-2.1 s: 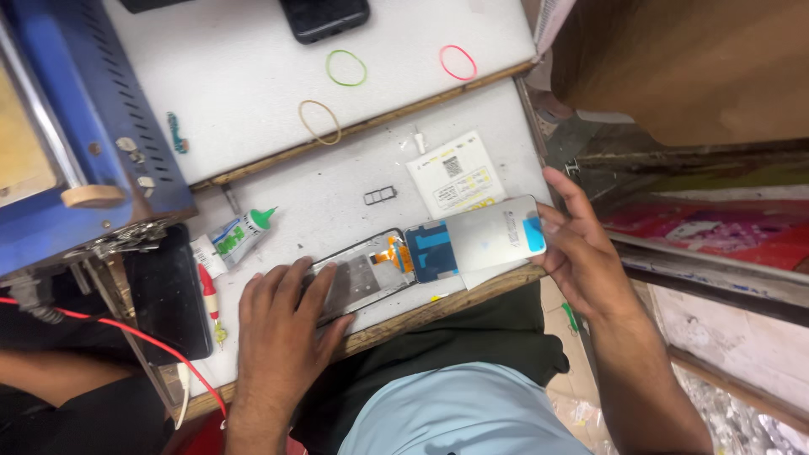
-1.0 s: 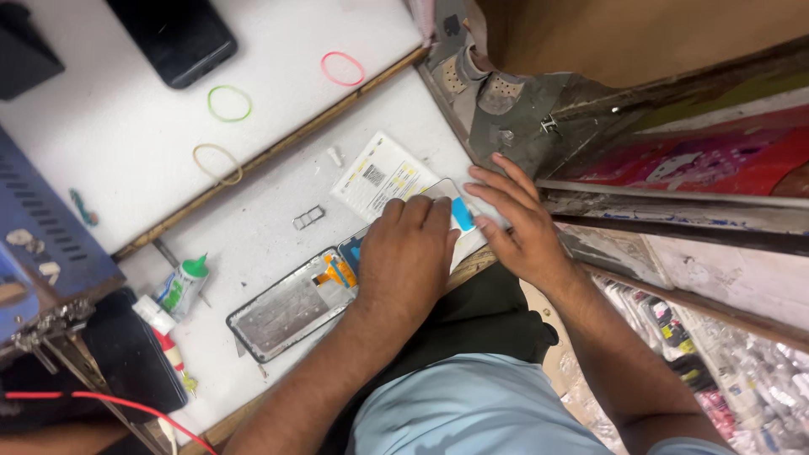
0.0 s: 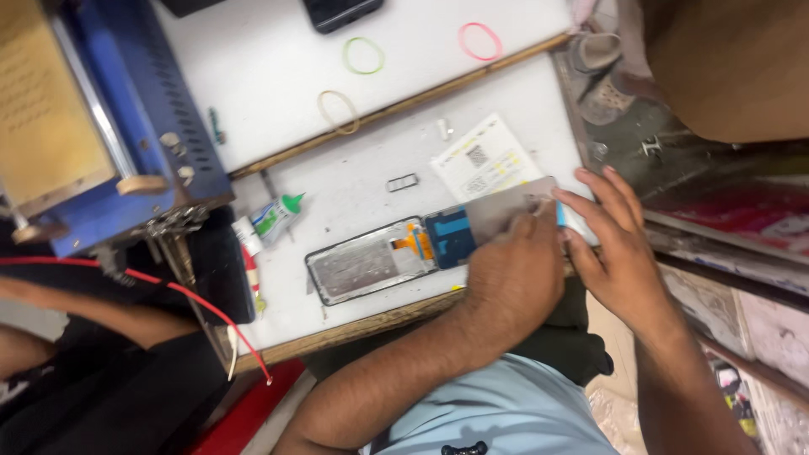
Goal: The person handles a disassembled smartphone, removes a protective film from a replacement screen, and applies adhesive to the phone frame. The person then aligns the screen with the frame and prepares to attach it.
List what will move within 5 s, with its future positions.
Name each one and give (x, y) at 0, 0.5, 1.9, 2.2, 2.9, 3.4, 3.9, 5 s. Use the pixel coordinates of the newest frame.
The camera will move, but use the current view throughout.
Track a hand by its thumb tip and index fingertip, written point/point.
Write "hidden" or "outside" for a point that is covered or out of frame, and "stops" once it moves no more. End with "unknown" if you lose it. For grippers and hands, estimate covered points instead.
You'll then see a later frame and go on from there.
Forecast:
white glue tube with green nozzle: (272, 219) (272, 219) (272, 219) (258, 237) (261, 360) (302, 292) (381, 250) (387, 249)
left hand: (557, 242)/(547, 199) (546, 251)/(540, 209) (231, 252)/(210, 250) (235, 252)/(217, 250) (221, 345)/(247, 331) (256, 314)/(265, 284) (361, 270)/(357, 240) (368, 269)/(362, 239)
right hand: (567, 239)/(559, 198) (560, 234)/(557, 199) (386, 347)/(386, 344) (391, 351)/(401, 351) (381, 335)/(360, 290) (394, 332)/(380, 287) (395, 328)/(390, 288) (395, 330)/(395, 294)

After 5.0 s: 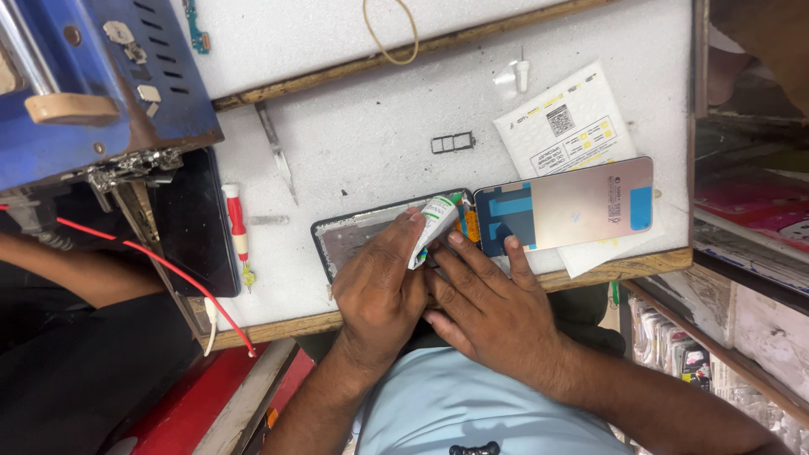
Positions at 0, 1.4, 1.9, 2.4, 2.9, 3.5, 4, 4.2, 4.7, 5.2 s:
white glue tube with green nozzle: (434, 225) (426, 230) (413, 234) (406, 235) (377, 234) (397, 239) (385, 243) (377, 244) (353, 253) (329, 259)
left hand: (411, 249)/(415, 216) (403, 254)/(405, 220) (394, 255)/(392, 225) (384, 262)/(384, 228) (363, 256)/(355, 226) (376, 269)/(374, 231) (367, 270)/(362, 238) (361, 272)/(352, 241) (338, 278)/(326, 248) (315, 287)/(299, 259)
right hand: (429, 316)/(433, 276) (428, 315)/(430, 273) (426, 315)/(425, 268) stops

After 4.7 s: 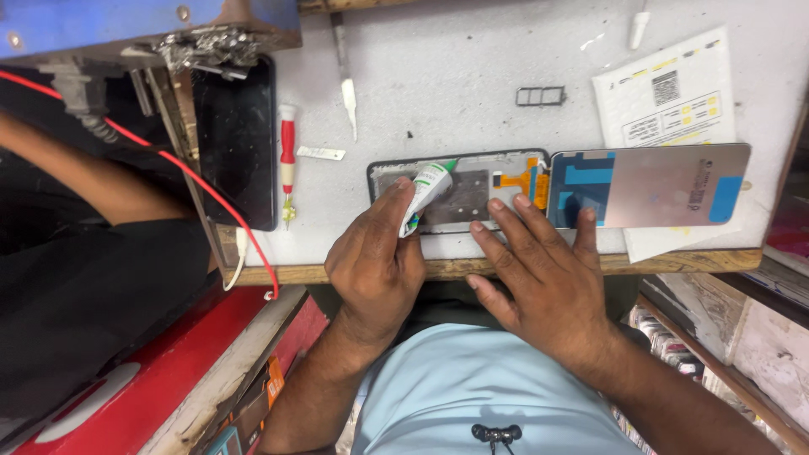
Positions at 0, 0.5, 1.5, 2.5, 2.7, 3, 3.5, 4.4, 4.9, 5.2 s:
white glue tube with green nozzle: (426, 193) (399, 196) (347, 204) (341, 210) (293, 224) (354, 235) (514, 221) (517, 225) (500, 229) (482, 232)
left hand: (400, 220)/(405, 181) (373, 225)/(373, 187) (325, 235)/(319, 198) (318, 238)/(312, 202) (281, 238)/(250, 207) (342, 237)/(332, 209) (507, 223)/(505, 199) (502, 226)/(507, 208) (483, 233)/(490, 213) (465, 233)/(473, 215)
right hand: (474, 278)/(478, 225) (472, 282)/(478, 231) (475, 279)/(482, 232) (474, 278)/(480, 232) (484, 279)/(489, 237) (538, 338)/(544, 336) (555, 269)/(558, 254) (561, 274)/(557, 237) (557, 269)/(550, 234) (555, 269)/(549, 237)

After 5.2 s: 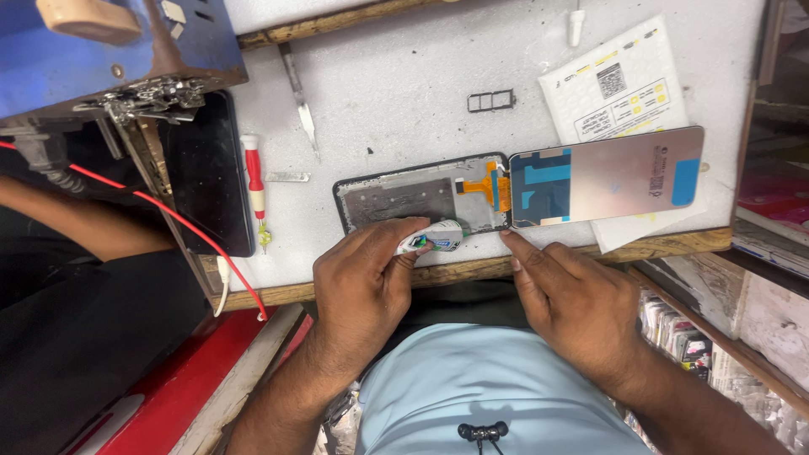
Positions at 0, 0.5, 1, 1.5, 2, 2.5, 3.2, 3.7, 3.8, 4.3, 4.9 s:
white glue tube with green nozzle: (434, 236) (426, 237) (410, 239) (388, 245) (368, 247) (355, 252) (352, 244) (345, 242) (331, 240) (346, 247) (308, 244)
left hand: (418, 239)/(423, 221) (396, 246)/(407, 223) (366, 257)/(379, 228) (341, 264)/(347, 239) (321, 268)/(325, 245) (285, 296)/(298, 256) (283, 272)/(294, 248) (282, 267)/(289, 244) (260, 285)/(269, 249) (276, 282)/(283, 249) (258, 284)/(254, 243)
right hand: (515, 264)/(505, 233) (497, 279)/(497, 236) (456, 279)/(461, 215) (454, 276)/(455, 218) (456, 276)/(458, 218) (457, 276)/(461, 216) (457, 278)/(463, 218) (456, 278)/(464, 218) (457, 277)/(463, 216) (453, 276)/(458, 215) (457, 281)/(455, 225)

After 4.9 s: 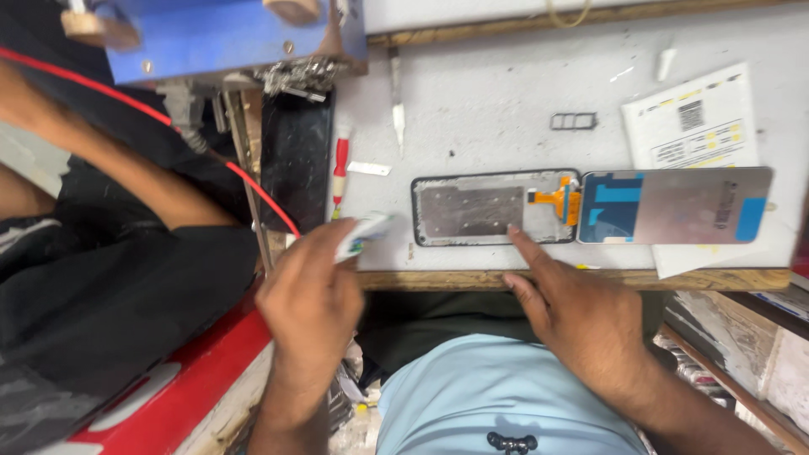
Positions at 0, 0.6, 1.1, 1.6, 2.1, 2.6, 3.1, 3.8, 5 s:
replacement phone screen: (674, 206) (674, 206) (674, 206) (663, 210) (652, 223) (571, 151) (567, 106) (545, 110) (548, 108)
white glue tube with green nozzle: (362, 236) (469, 158) (456, 109) (456, 109) (456, 109) (461, 114) (365, 234) (517, 223) (522, 219)
left hand: (333, 261)/(344, 220) (486, 160)/(484, 126) (571, 166)/(565, 121) (683, 250)/(752, 206) (622, 296)/(677, 206) (460, 144)/(433, 89) (351, 215)/(358, 205) (533, 251)/(555, 217) (534, 245)/(553, 212)
right hand: (511, 286)/(517, 233) (638, 286)/(628, 296) (645, 269)/(636, 269) outside (674, 237)/(652, 132) (585, 179)/(568, 147) (595, 135)/(589, 99) (606, 131)/(583, 96) (604, 130)/(584, 95)

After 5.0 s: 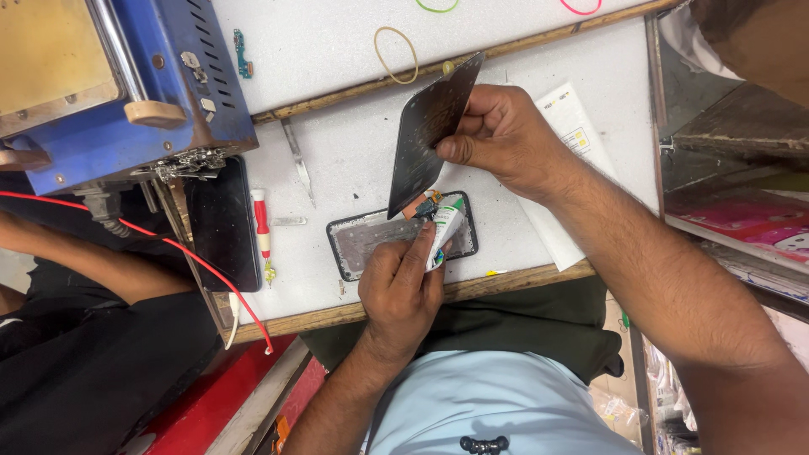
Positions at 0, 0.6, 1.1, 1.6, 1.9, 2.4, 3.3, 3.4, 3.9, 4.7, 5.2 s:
white glue tube with green nozzle: (444, 230) (447, 239) (448, 254) (452, 272) (453, 276) (442, 270) (442, 279) (439, 277) (419, 276) (434, 267) (442, 262)
left hand: (433, 254)/(430, 225) (436, 260)/(434, 231) (444, 269)/(446, 242) (444, 283)/(447, 255) (445, 288)/(445, 260) (442, 277)/(431, 255) (443, 285)/(438, 262) (440, 283)/(436, 262) (412, 285)/(412, 260) (425, 273)/(428, 253) (433, 266)/(435, 246)

